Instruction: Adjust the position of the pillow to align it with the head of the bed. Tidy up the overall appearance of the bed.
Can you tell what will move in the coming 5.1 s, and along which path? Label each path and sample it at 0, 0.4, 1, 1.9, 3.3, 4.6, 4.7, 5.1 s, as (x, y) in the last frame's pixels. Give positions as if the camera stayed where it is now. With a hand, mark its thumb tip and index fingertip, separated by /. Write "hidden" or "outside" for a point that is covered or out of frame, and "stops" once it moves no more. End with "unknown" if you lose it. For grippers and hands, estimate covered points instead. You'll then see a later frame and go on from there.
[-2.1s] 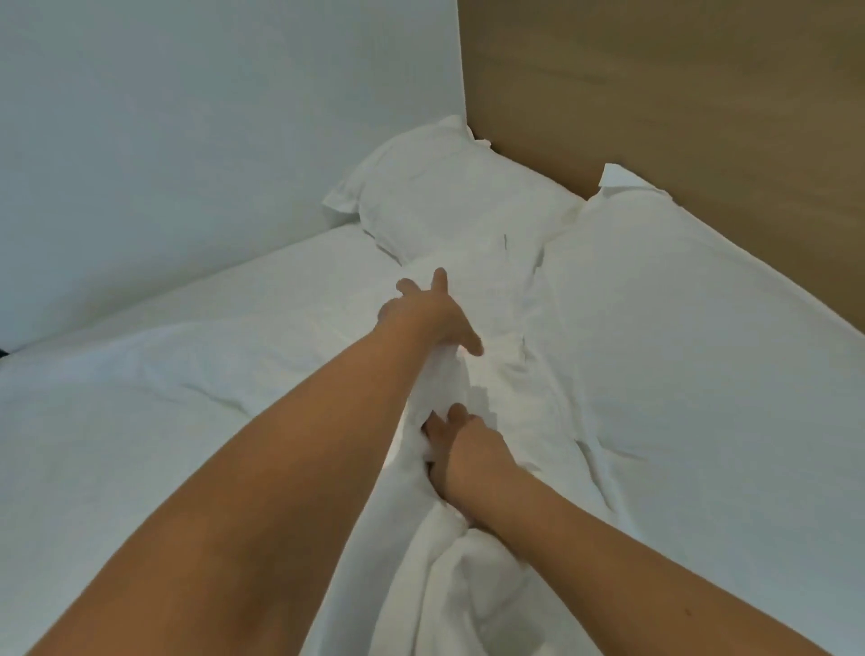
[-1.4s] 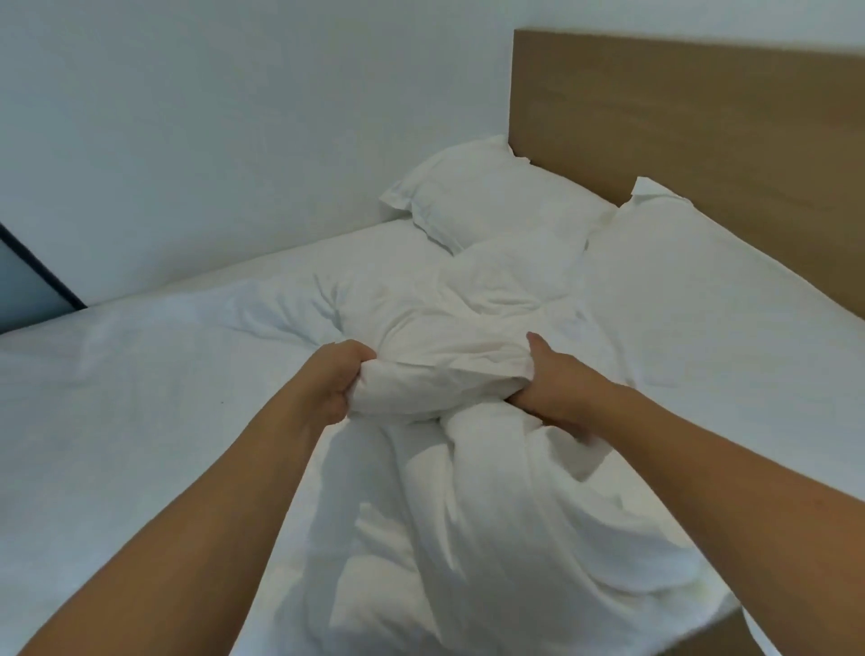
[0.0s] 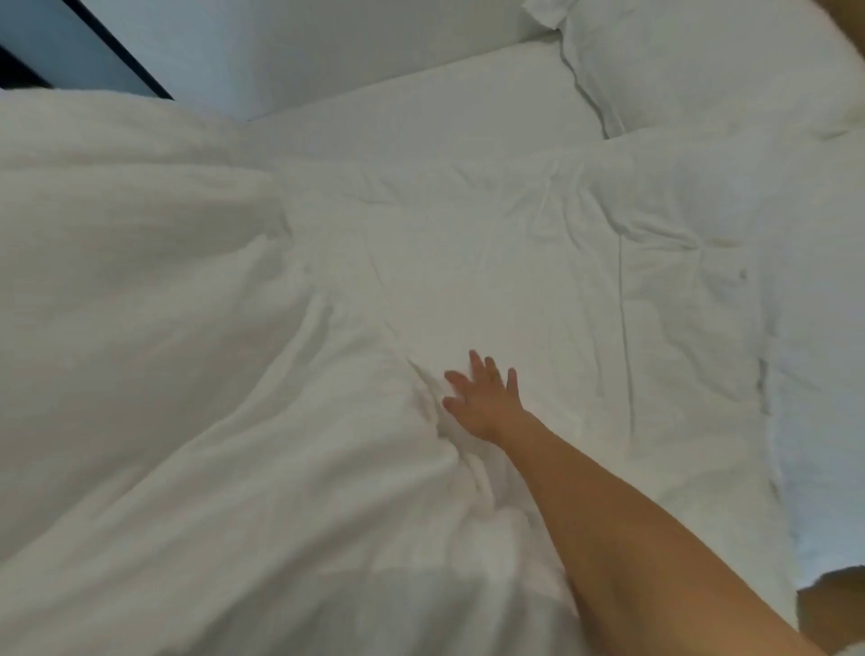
white duvet: hidden hidden (720, 345) (625, 296) (598, 265) (420, 396) (411, 409) (405, 433)

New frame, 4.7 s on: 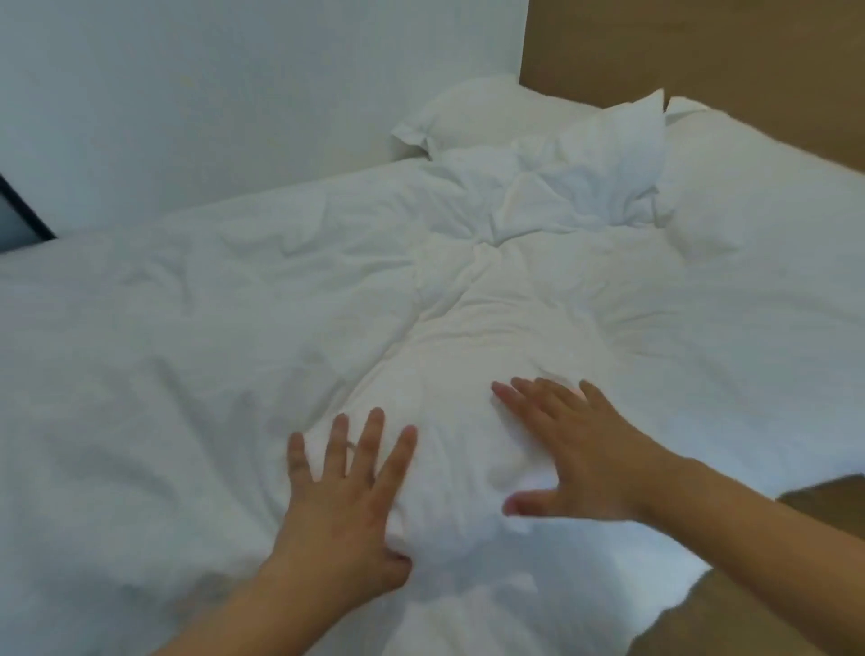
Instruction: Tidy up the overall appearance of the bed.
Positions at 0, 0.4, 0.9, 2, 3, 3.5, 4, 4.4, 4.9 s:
white duvet: (392, 365) (400, 352) (323, 393) (307, 406) (305, 360) (263, 370) (272, 372) (359, 348) (445, 362)
left hand: (399, 595)/(393, 460) (377, 309)/(370, 294) (232, 520)/(239, 396) (130, 479)/(95, 439) (201, 340)/(179, 320) (99, 353)/(40, 356) (89, 337)/(85, 332) (304, 192)/(325, 179) (411, 411)/(425, 346)
right hand: (514, 493)/(507, 382) (575, 321)/(547, 292) (417, 465)/(427, 375) (260, 434)/(287, 354) (357, 327)/(357, 316) (120, 429)/(158, 389) (212, 340)/(209, 339) (522, 231)/(505, 258) (540, 238)/(536, 274)

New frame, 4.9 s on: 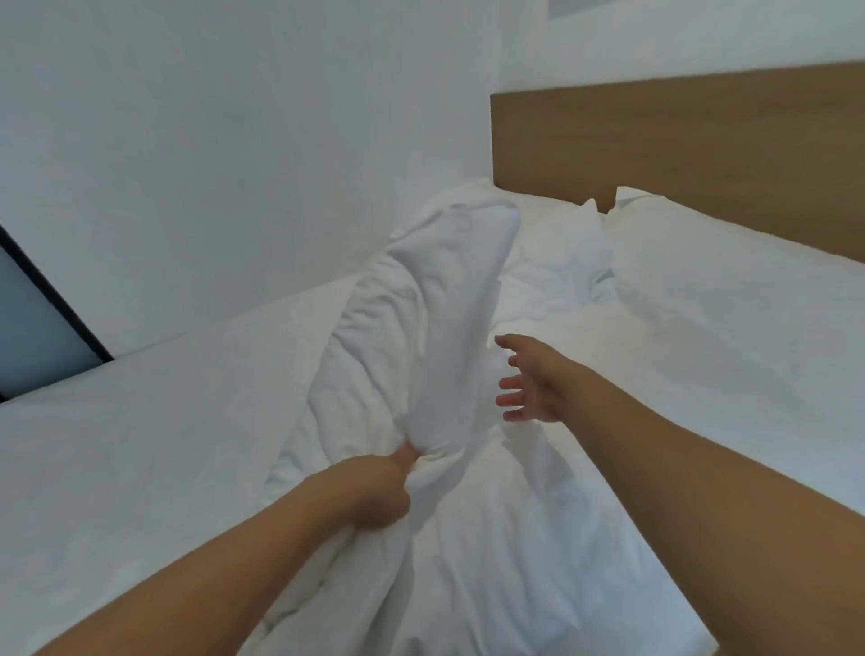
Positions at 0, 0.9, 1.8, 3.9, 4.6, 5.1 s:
white duvet: (432, 446) (322, 238) (365, 201) outside outside outside
left hand: (408, 491)/(417, 434) (208, 287)/(228, 212) (353, 210)/(347, 248) unknown
right hand: (495, 342)/(502, 364) (356, 203)/(357, 221) (342, 102)/(363, 127) outside outside outside

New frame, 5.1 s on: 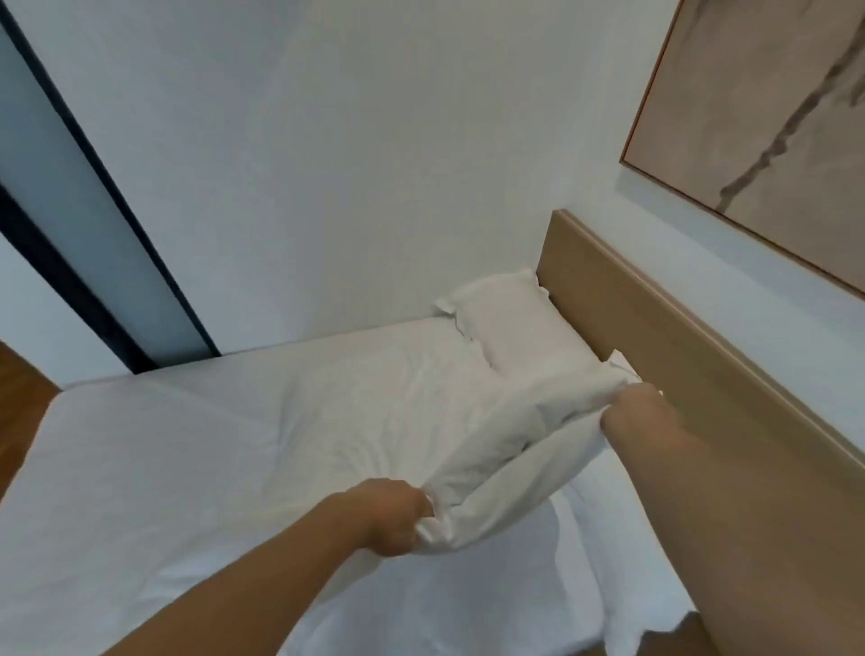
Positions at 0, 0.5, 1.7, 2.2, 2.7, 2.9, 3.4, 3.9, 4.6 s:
white duvet: (446, 500) (449, 511) (452, 455) (444, 462) (436, 452) (436, 452) (407, 444) (369, 474) (423, 459)
left hand: (411, 532)/(423, 529) (369, 429)/(381, 419) (429, 394)/(426, 394) (434, 387)/(426, 379) (420, 386)/(405, 395) (407, 356)/(400, 364) (379, 358)/(372, 366) (300, 426)/(293, 417) (401, 504)/(396, 477)
right hand: (617, 400)/(623, 402) (537, 384)/(537, 389) (456, 380)/(467, 377) (453, 394)/(455, 388) (464, 372)/(466, 368) (460, 375)/(474, 372) (417, 363)/(420, 365) (357, 412)/(359, 397) (465, 478)/(471, 456)

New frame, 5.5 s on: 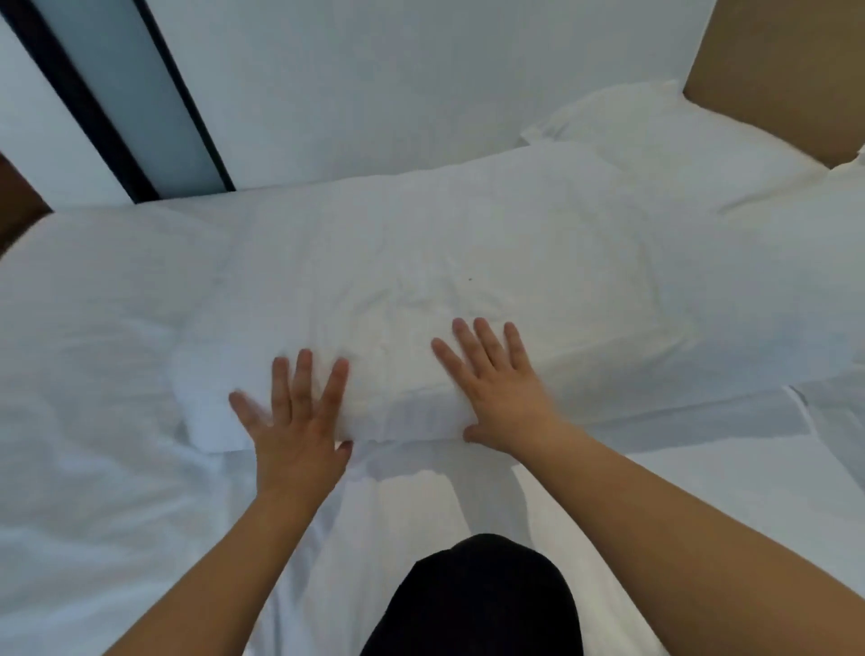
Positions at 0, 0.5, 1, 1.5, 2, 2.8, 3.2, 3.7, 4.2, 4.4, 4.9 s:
white duvet: (473, 304) (462, 300) (485, 309) (439, 280) stops
white pillow: (818, 257) (818, 257) (818, 257) (818, 257) outside outside outside (334, 152) (356, 186) (354, 182) (341, 272)
left hand: (349, 455)/(334, 363) (242, 372)/(274, 326) (451, 318)/(433, 275) outside outside/(829, 349) outside outside (369, 154)/(368, 154) (400, 198)/(382, 183) (402, 203)/(375, 190) (717, 200)/(694, 159)
right hand: (469, 429)/(443, 335) (499, 396)/(484, 337) (641, 333)/(665, 296) outside outside outside outside (399, 74)/(397, 86) (415, 176)/(418, 160) (429, 168)/(427, 156) (772, 206)/(753, 151)

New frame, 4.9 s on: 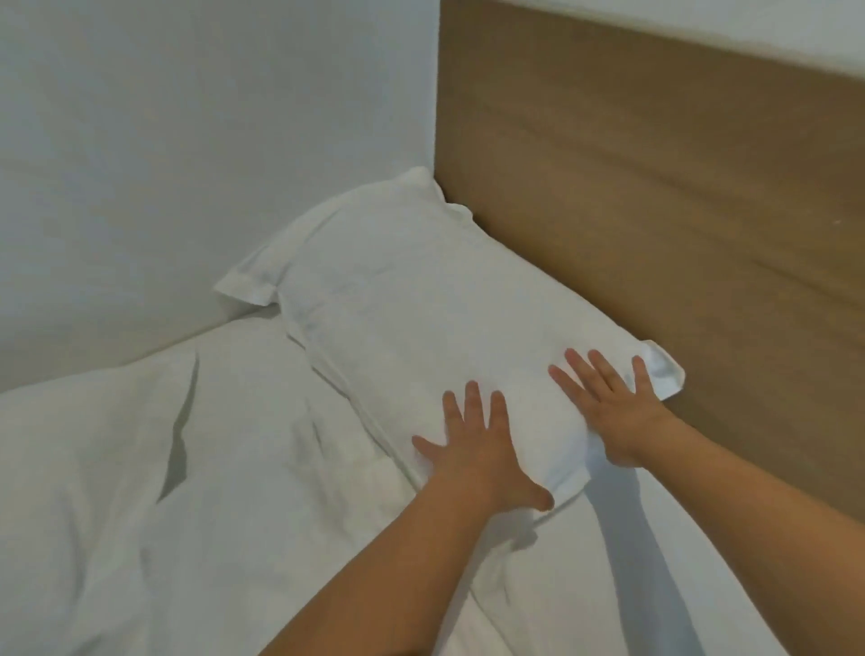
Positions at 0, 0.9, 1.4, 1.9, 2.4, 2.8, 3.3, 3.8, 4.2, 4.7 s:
white duvet: (270, 527) (270, 527) (270, 527) (270, 527) (270, 527) (270, 527) (148, 639) (196, 601) (240, 559) (241, 585)
white pillow: (446, 325) (457, 312) outside hidden outside outside stops
left hand: (546, 494)/(487, 385) (509, 470)/(481, 417) unknown
right hand: (604, 429)/(560, 356) (563, 424)/(552, 403) unknown

